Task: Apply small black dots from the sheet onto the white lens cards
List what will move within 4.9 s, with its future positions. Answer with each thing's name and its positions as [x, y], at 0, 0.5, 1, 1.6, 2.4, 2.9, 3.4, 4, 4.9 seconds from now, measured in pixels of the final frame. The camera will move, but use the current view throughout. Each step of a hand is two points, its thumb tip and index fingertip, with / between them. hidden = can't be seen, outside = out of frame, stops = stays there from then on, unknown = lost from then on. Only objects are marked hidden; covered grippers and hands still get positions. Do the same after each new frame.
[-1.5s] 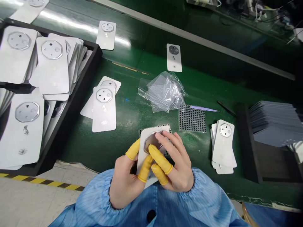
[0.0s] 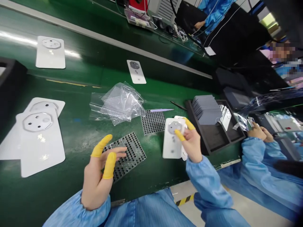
white lens card: [136, 72] [134, 73] [119, 69] [119, 54] [131, 63] hidden [19, 192] [110, 188] [89, 179]
left hand: [115, 155]/[111, 138] [84, 150]/[80, 139] [97, 148]/[95, 140] [100, 150]/[101, 141] [102, 154]/[109, 143] [115, 147]/[107, 132] [32, 184]/outside [115, 170]/[117, 169] [95, 171]/[93, 158]
right hand: [172, 133]/[179, 119] [140, 85]/[151, 74] unknown

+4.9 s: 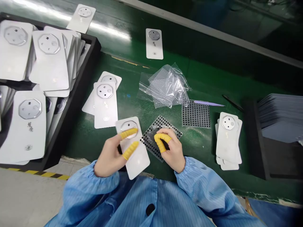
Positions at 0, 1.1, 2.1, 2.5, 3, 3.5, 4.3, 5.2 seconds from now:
clear sheet of black dots: [160, 137] [172, 129] [161, 134] [164, 127] [159, 133] [166, 121] [166, 121] [158, 128]
white lens card: [133, 147] [154, 152] [149, 149] [152, 154] [126, 145] [150, 154] [158, 147] [236, 141]
left hand: [138, 143]/[136, 131] [152, 155]/[156, 137] [155, 143]/[153, 139] [155, 146]/[158, 146] [130, 142]/[114, 123] [150, 159]/[137, 127] [160, 156]/[152, 125] [151, 137]/[143, 120]
right hand: [159, 138]/[155, 137] [161, 160]/[154, 147] [170, 137]/[167, 126] [162, 149]/[156, 144] [164, 138]/[161, 134] [157, 161]/[146, 152] [160, 156]/[162, 133] [162, 142]/[157, 136]

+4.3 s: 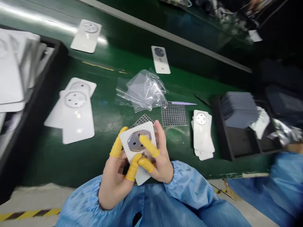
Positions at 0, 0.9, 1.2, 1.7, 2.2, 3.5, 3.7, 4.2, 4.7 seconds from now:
clear sheet of black dots: [143, 122] [141, 132] [140, 135] [140, 140] [132, 142] [131, 139] [127, 140] stops
white lens card: [141, 151] [209, 133] stops
white lens card: [160, 60] [160, 60] [160, 60] [160, 60] [160, 60] [193, 40] [190, 53] [156, 148] [145, 146]
left hand: [142, 160]/[129, 131] [133, 142]/[123, 126] [125, 147]/[113, 129] [137, 150]/[135, 143] [122, 121]/[103, 98] [190, 43]/[183, 42] [178, 72]/[174, 63] [159, 167]/[152, 145] unknown
right hand: [140, 160]/[140, 137] [145, 146]/[138, 140] [147, 151]/[142, 144] [142, 149]/[134, 148] [146, 138]/[143, 137] [155, 134]/[154, 131] [177, 128]/[178, 125] [159, 156]/[154, 147] [151, 157]/[146, 143]

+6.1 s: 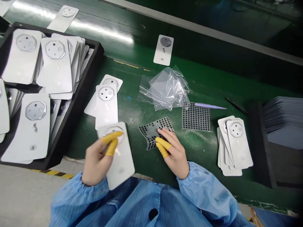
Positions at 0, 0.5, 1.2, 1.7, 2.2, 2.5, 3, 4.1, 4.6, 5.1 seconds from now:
clear sheet of black dots: [156, 132] [158, 140] [159, 142] [146, 134] [146, 134] [146, 134] [146, 134] [146, 134] [146, 134] [150, 141]
white lens card: [116, 155] [143, 161] [124, 145] [157, 156] [159, 158] [160, 160] [163, 159] [240, 147] [242, 143] [242, 143]
left hand: [122, 138]/[118, 129] [149, 148]/[153, 144] [127, 142]/[97, 116] [155, 162]/[155, 141] [156, 161]/[159, 160] [157, 160]/[157, 161] [163, 156]/[165, 144] [178, 120]/[174, 94] unknown
right hand: [160, 146]/[155, 139] [155, 148]/[149, 145] [159, 141]/[154, 135] [162, 166]/[156, 152] [164, 167]/[157, 149] [162, 166]/[155, 147] [171, 147]/[181, 125] [246, 134]/[256, 118] [216, 153]/[224, 138] [171, 152]/[168, 146]

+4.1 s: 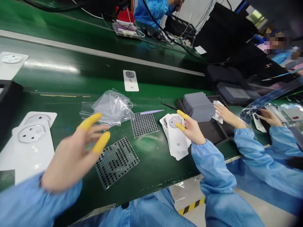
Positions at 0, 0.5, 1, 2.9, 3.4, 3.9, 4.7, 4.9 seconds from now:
clear sheet of black dots: [116, 162] [116, 162] [117, 163] hidden [97, 152] stops
white lens card: [131, 81] hidden hidden [121, 159] [125, 160] [128, 162] [132, 164] [132, 164]
right hand: [174, 123]/[175, 111] [157, 146]/[154, 133] [128, 163]/[121, 159] [125, 153]/[120, 152] [120, 164]/[115, 158] [119, 164]/[114, 151] [122, 162]/[114, 149] [123, 163]/[114, 152]

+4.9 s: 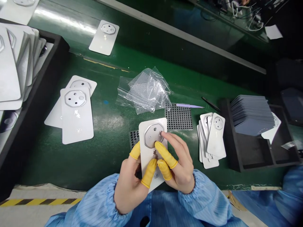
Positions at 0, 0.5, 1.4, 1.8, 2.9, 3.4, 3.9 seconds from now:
white lens card: [153, 153] [153, 152] [149, 161] [149, 160] [142, 158] [140, 178] [142, 192]
left hand: [159, 167]/[153, 139] [156, 168]/[153, 146] [154, 160]/[151, 150] [155, 157]/[153, 150] [148, 156]/[148, 151] [144, 147]/[144, 150] [147, 157]/[148, 163]
right hand: [163, 162]/[156, 146] [158, 164]/[154, 143] [159, 158]/[161, 149] [158, 157]/[159, 149] [153, 156]/[153, 144] [157, 156]/[155, 145] [161, 169]/[159, 156]

